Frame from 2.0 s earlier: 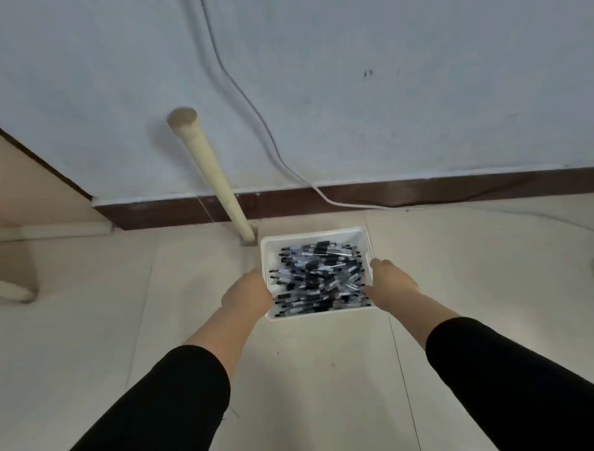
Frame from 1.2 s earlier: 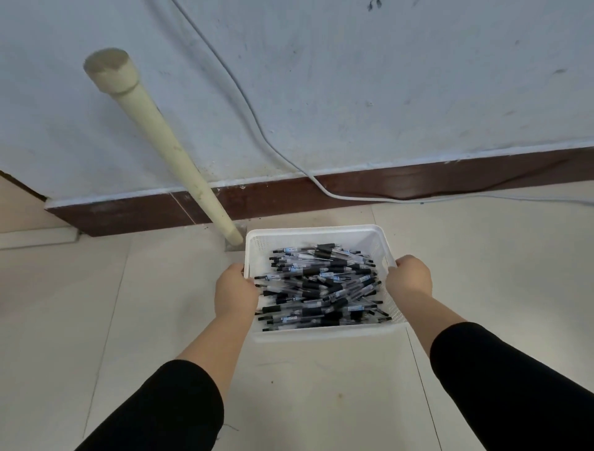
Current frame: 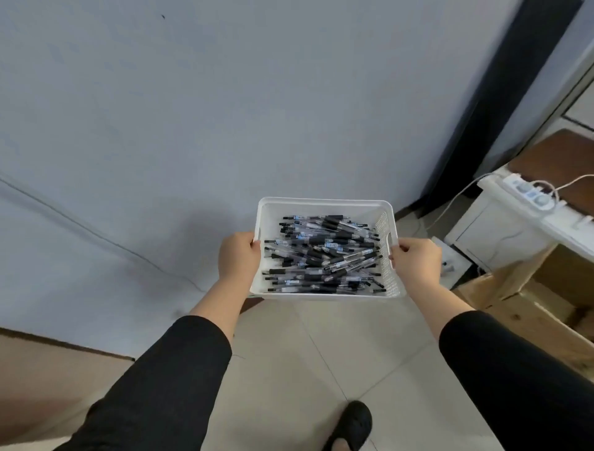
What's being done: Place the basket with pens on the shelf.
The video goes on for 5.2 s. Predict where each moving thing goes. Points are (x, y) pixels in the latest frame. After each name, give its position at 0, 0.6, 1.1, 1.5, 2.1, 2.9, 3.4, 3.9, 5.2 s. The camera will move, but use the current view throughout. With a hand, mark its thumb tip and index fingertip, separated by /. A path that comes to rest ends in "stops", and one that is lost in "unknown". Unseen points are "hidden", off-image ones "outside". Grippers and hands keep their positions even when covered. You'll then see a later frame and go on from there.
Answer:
white plastic basket of pens: (326, 249) (467, 226) outside outside hidden hidden hidden hidden hidden
left hand: (251, 244)/(249, 253) (390, 186)/(390, 193) (539, 232)/(525, 242) outside unknown
right hand: (401, 249)/(394, 259) (564, 265)/(541, 273) outside outside unknown

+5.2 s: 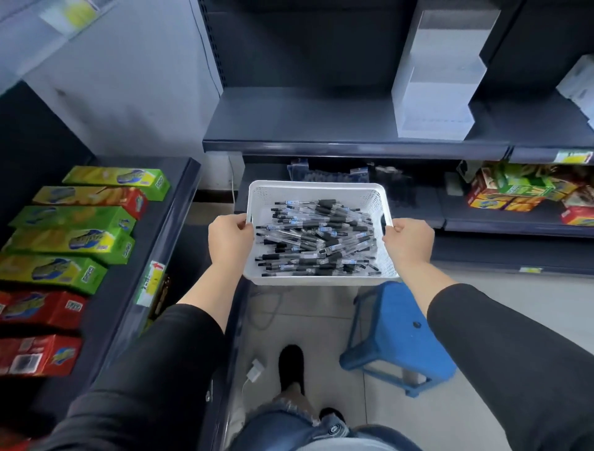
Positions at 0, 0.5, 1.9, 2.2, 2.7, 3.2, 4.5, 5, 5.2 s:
white plastic basket of pens: (319, 233) (313, 164) (340, 96) (340, 96) (341, 107) (341, 105) (357, 97) (363, 94) (365, 94)
left hand: (242, 230)/(246, 237) (245, 151)/(251, 159) (287, 87)/(290, 95) (289, 89)/(294, 93) (293, 96)/(296, 105) (299, 92)/(292, 81) (315, 98)/(311, 105) (323, 99)/(324, 93) (323, 101)/(325, 94)
right hand: (396, 234)/(400, 243) (382, 170)/(378, 176) (393, 93)/(388, 99) (390, 93)/(389, 92) (389, 106)/(384, 105) (386, 92)/(391, 85) (388, 113)/(395, 94) (405, 107)/(397, 109) (406, 104)/(399, 105)

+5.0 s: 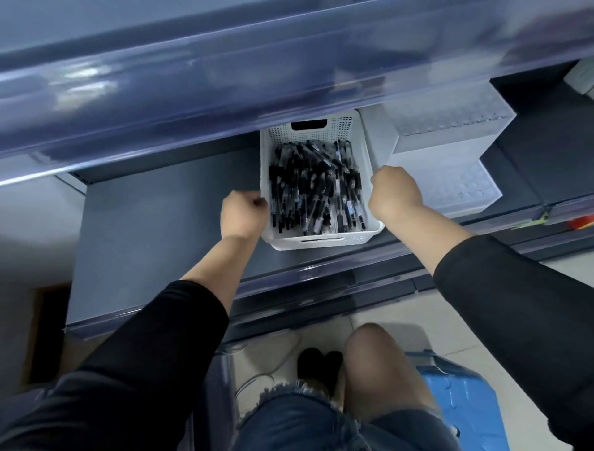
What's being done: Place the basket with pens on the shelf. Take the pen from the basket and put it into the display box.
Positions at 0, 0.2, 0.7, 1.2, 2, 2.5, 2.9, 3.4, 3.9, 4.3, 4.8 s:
white plastic basket of pens: (317, 183) (320, 182) (330, 181) (341, 184) (349, 205) stops
left hand: (253, 208)/(252, 209) (254, 209)/(254, 210) (259, 209)/(262, 211) (268, 214)/(275, 218) (271, 189)/(261, 162) (332, 185)/(330, 183) (327, 189)/(330, 187) (324, 193)/(324, 183) (335, 192)/(332, 191) (370, 189)/(348, 187) (353, 187)/(358, 195)
right hand: (392, 197)/(379, 198) (392, 193)/(380, 189) (397, 188)/(383, 189) (397, 180)/(390, 191) (385, 175)/(373, 177) (365, 178)/(356, 177) (368, 175)/(379, 181) (353, 184)/(345, 180) (350, 187)/(341, 176) (376, 162)/(367, 172) (391, 158)/(380, 169)

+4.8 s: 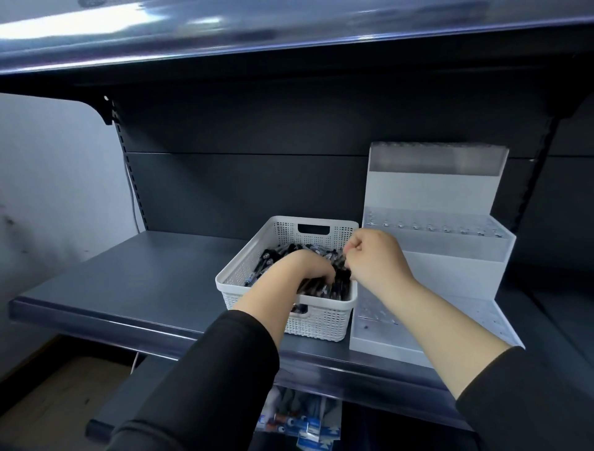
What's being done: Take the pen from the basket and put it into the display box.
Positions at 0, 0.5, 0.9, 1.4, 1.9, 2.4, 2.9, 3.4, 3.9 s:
bunch of black gel pens: hidden (307, 243) (307, 240) (303, 241) (376, 231) (397, 271) (397, 285) (401, 301) (382, 281)
left hand: (324, 281)/(320, 285) (318, 245)/(321, 247) (312, 269)/(319, 265) (310, 242)/(321, 251) (392, 199)/(409, 207) (401, 230)/(436, 238) (404, 247)/(426, 256) (413, 261)/(428, 268) (384, 239)/(411, 244)
right hand: (357, 248)/(342, 255) (335, 234)/(332, 243) (303, 209)/(308, 223) (299, 206)/(307, 223) (364, 165)/(375, 189) (383, 206)/(390, 217) (383, 198)/(388, 203) (435, 133)/(446, 136) (390, 276)/(369, 250)

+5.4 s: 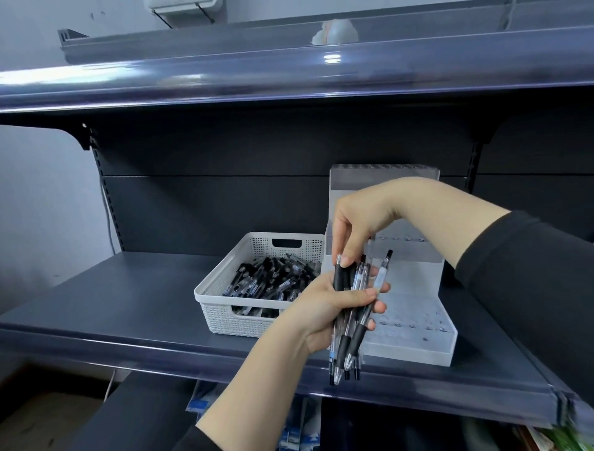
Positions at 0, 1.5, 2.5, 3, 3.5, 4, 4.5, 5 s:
bunch of black gel pens: (353, 316) (358, 289) (336, 265) (326, 269) (346, 245) (351, 263) (355, 274) (354, 279)
black and clear gel pen: hidden hidden hidden hidden (370, 243) (405, 241) (466, 255) (454, 271)
left hand: (380, 295)/(385, 279) (385, 291)/(398, 287) (334, 250)/(352, 247) (328, 239)/(339, 243) (359, 225)/(367, 217) (365, 240)/(369, 235) (367, 251)/(371, 244) (364, 257)/(367, 253)
right hand: (336, 266)/(330, 265) (345, 210)/(342, 227) (345, 260)/(337, 248) (343, 295)/(327, 269) (352, 215)/(352, 209) (382, 201)/(390, 206) (445, 221)/(457, 213) (437, 243)/(447, 241)

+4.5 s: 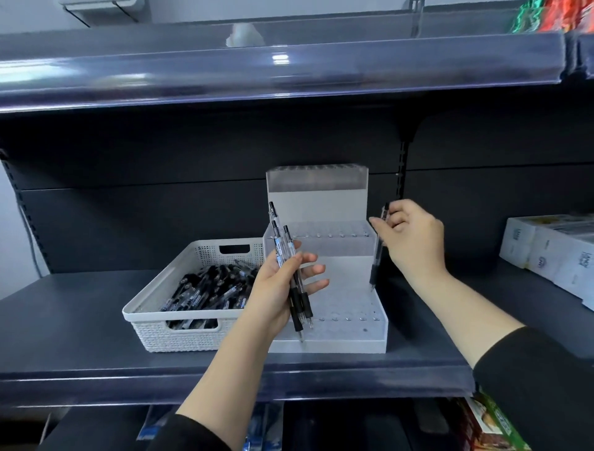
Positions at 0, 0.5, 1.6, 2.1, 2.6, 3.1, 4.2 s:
bunch of black gel pens: (291, 274) (291, 279) (293, 282) (311, 279) (315, 282) (307, 284) (303, 282)
black and clear gel pen: (379, 246) (372, 262) (366, 276) (366, 292) stops
black and clear gel pen: hidden hidden hidden hidden (326, 281) (330, 266) (363, 249)
left hand: (302, 250)/(305, 243) (300, 256)/(302, 252) (303, 256)/(305, 249) (325, 256)/(333, 245) (327, 252)/(335, 250) (319, 252)/(327, 256) (320, 261)/(318, 251)
right hand: (372, 215)/(382, 208) (368, 237)/(376, 234) (354, 256)/(375, 239) (296, 239)/(310, 236) (307, 237)/(312, 241) (330, 218)/(333, 223) (358, 219)/(361, 201)

